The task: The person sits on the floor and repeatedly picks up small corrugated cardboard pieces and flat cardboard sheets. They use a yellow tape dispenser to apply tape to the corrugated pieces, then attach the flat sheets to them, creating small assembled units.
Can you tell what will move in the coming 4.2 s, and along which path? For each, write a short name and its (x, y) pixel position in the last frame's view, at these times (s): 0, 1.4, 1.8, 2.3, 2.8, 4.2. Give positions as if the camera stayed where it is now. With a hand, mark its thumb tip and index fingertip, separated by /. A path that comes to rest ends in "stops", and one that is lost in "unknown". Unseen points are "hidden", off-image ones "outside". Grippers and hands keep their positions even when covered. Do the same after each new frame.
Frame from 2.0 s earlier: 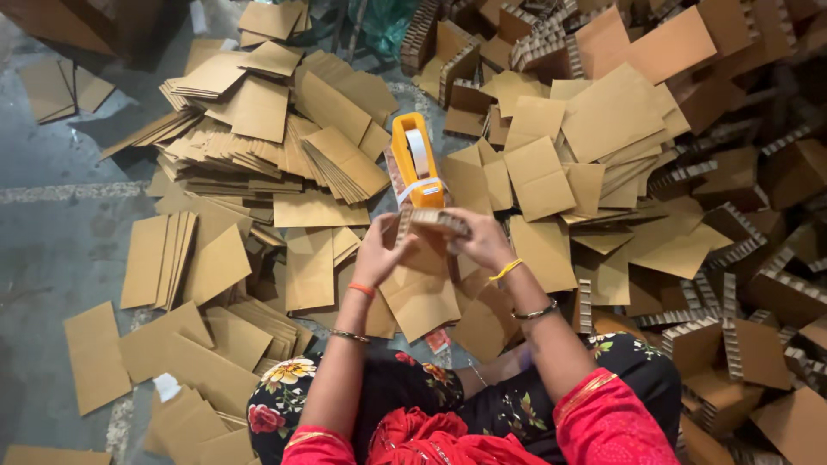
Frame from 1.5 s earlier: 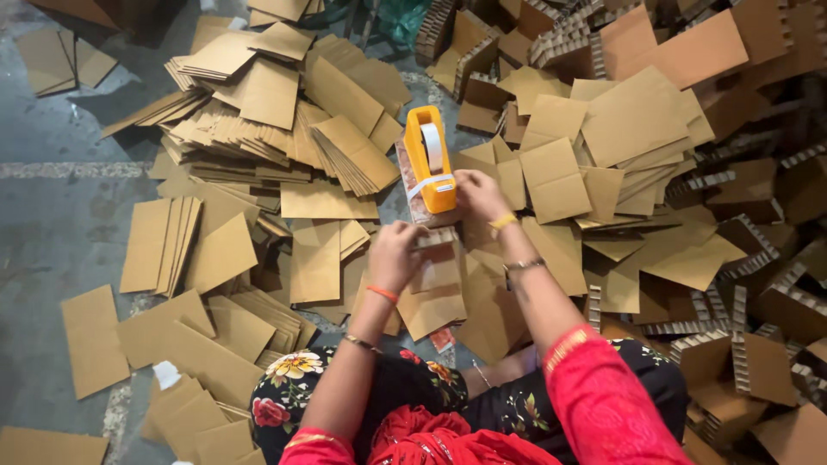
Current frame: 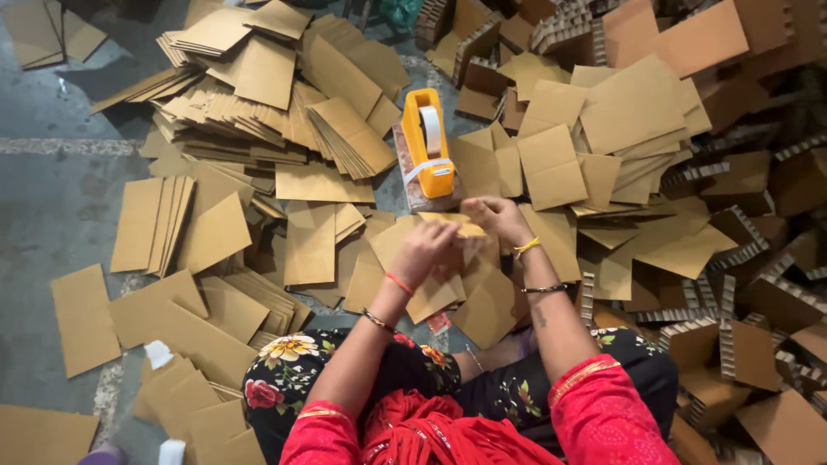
taped honeycomb cardboard unit: (452, 235) (449, 230) (446, 224) (504, 276) hidden hidden
creased flat cardboard sheet: (416, 274) (416, 274) (416, 274) (416, 274) (416, 274) (438, 275)
left hand: (441, 244)/(456, 222) (432, 232)/(433, 209) (433, 232)/(438, 216) (442, 273)/(446, 245) (418, 277)/(412, 261) (402, 252)/(393, 235)
right hand: (467, 213)/(462, 207) (456, 238)/(464, 218) (451, 206)/(450, 206) (483, 243)/(477, 249) (513, 90)/(509, 84) (650, 324)/(689, 313)

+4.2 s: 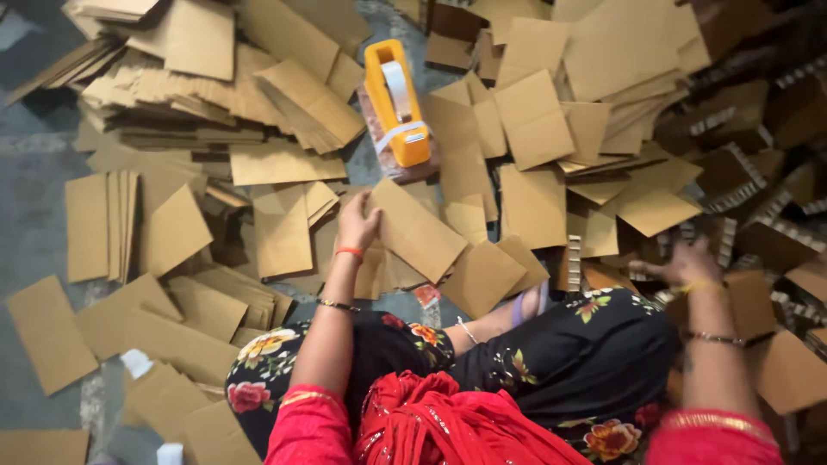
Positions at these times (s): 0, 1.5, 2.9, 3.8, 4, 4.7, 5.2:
honeycomb cardboard corner piece: hidden (423, 232) (421, 220) (421, 212) (421, 213) (411, 209) (406, 195)
left hand: (380, 207)/(368, 190) (402, 230)/(417, 207) (419, 216)/(414, 201) (400, 209)/(415, 194) (400, 206)/(413, 196) (386, 203)/(396, 187) (388, 185)/(400, 169)
right hand: (638, 254)/(676, 239) (521, 148)/(562, 97) (430, 221)/(429, 196) (400, 150)/(404, 124) (411, 154)/(418, 120) (417, 205)/(417, 180) (416, 164)/(428, 179)

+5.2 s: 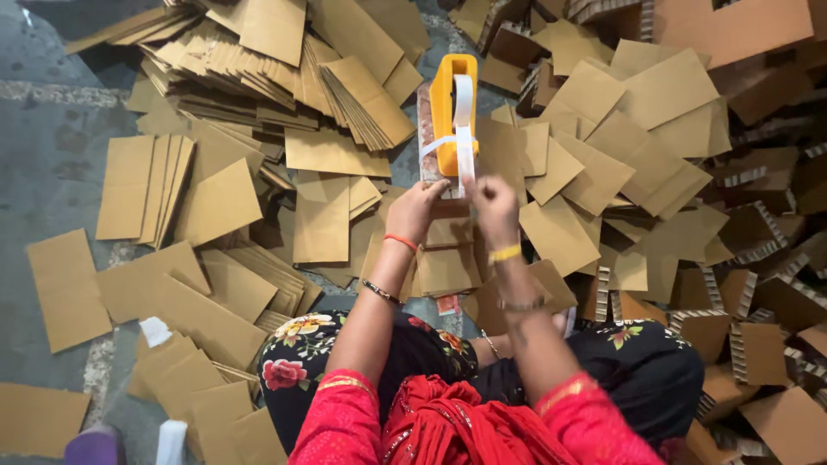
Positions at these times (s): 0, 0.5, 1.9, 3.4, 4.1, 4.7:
honeycomb cardboard corner piece: (448, 211) (455, 209) (444, 192) (449, 214) (463, 201) (448, 207)
left hand: (432, 199)/(447, 185) (439, 202)/(449, 185) (426, 221)/(406, 212) (432, 203)/(449, 189) (452, 210)/(466, 189) (428, 205)/(432, 182)
right hand: (466, 182)/(472, 198) (460, 203)/(480, 178) (464, 199)/(473, 179) (455, 174)/(455, 173) (468, 202)/(469, 175) (473, 150)/(472, 142)

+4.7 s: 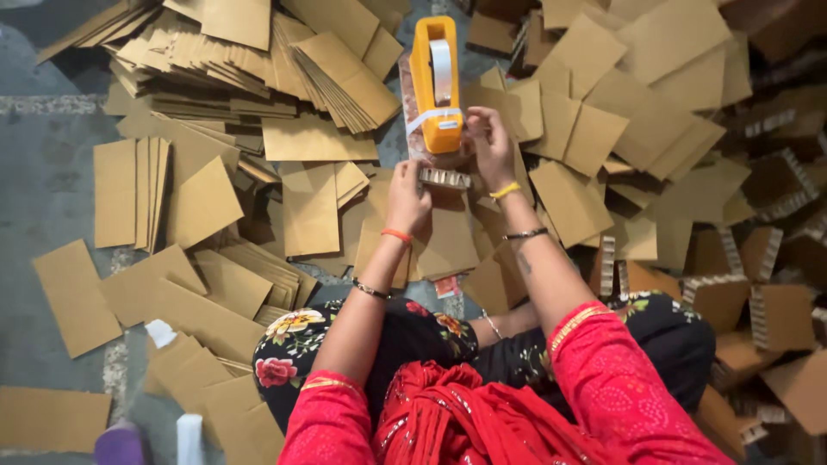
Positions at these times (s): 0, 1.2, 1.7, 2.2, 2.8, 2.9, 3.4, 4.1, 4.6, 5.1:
honeycomb cardboard corner piece: (445, 189) (450, 181) (477, 189) hidden hidden hidden hidden hidden hidden hidden
honeycomb cardboard corner piece: (532, 45) (532, 45) (532, 45) (528, 33) (524, 22) (524, 6) (446, 236) (430, 247) (434, 237) (449, 227)
creased flat cardboard sheet: (443, 235) (443, 235) (443, 235) (439, 213) (431, 221) (431, 219) (432, 220) (423, 208) (444, 211) (444, 211)
left hand: (423, 188)/(427, 164) (431, 191)/(436, 162) (458, 204)/(467, 181) (411, 192)/(404, 183) (420, 202)/(405, 169) (419, 201)/(404, 168) (421, 199)/(406, 167) (420, 202)/(410, 172) (419, 217)/(423, 204) (425, 212)/(424, 198)
right hand: (466, 128)/(465, 120) (451, 145)/(452, 150) (484, 175)/(470, 171) outside (508, 53)/(533, 28) (538, 32)/(553, 11) (462, 207)/(440, 194) (432, 235)/(411, 220) (428, 226)/(425, 205) (551, 121)/(555, 101)

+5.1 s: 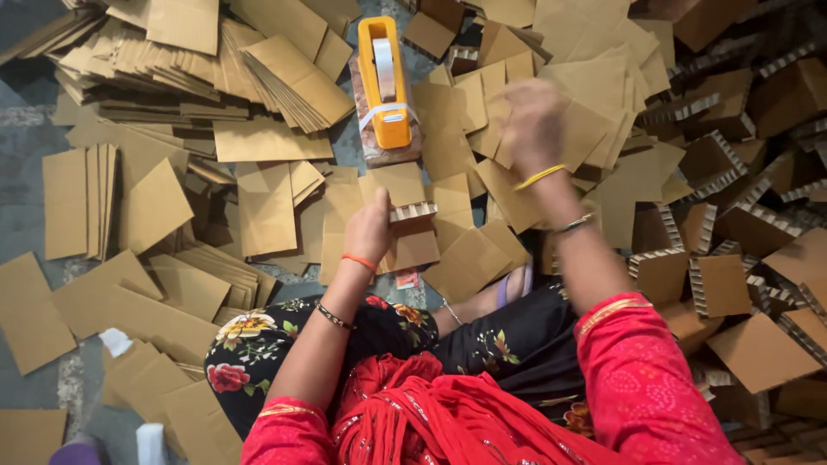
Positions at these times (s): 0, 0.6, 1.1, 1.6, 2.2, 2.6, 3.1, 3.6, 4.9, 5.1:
honeycomb cardboard corner piece: (413, 230) (397, 238) (417, 226) (414, 222) (418, 217) (413, 203) (411, 196) (417, 198) (403, 196) (406, 198)
small flat cardboard sheet: hidden (429, 223) (417, 223) (413, 219) (417, 215) (413, 201) (411, 190) hidden hidden hidden
left hand: (387, 218)/(385, 204) (388, 217)/(395, 196) (400, 235)/(409, 204) (408, 222)/(402, 201) (399, 213)/(402, 195) (388, 195)/(401, 179) (388, 182)/(398, 168) (392, 185)/(405, 171) (382, 195)/(384, 169) (378, 194)/(387, 177)
right hand: (500, 121)/(502, 101) (449, 224)/(450, 208) (417, 223)/(423, 202) (411, 222)/(424, 200) (407, 219)/(424, 187) (401, 116)/(412, 124) (417, 195)/(433, 200) (411, 157)/(417, 157) (416, 198)/(413, 174) (417, 143)/(420, 133)

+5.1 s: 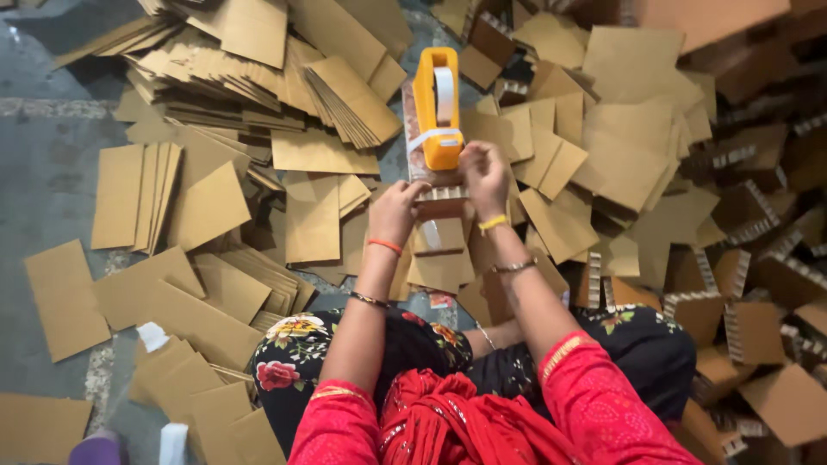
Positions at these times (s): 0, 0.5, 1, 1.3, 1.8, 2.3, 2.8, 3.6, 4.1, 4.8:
honeycomb cardboard corner piece: (441, 211) (450, 206) (448, 208) (454, 211) (440, 202) (446, 206) (446, 197) (448, 198) (477, 202) hidden
creased flat cardboard sheet: (439, 253) (439, 253) (439, 253) (439, 253) (439, 253) (439, 253) (439, 253) (439, 253) (439, 253) (432, 230)
left hand: (417, 204)/(427, 188) (431, 199)/(438, 182) (430, 197)/(444, 180) (435, 199)/(453, 188) (432, 209)/(445, 180) (423, 208)/(433, 185) (427, 203)/(433, 180) (424, 204)/(437, 178) (474, 225)/(482, 206) (424, 227)/(412, 199)
right hand: (458, 158)/(461, 149) (459, 205)/(464, 222) (454, 166)/(457, 167) (458, 184)/(461, 184) (447, 208)/(450, 181) (456, 156)/(456, 146) (446, 207)/(445, 218) (440, 166)/(444, 168) (488, 189)/(478, 184) (474, 15)/(475, 11)

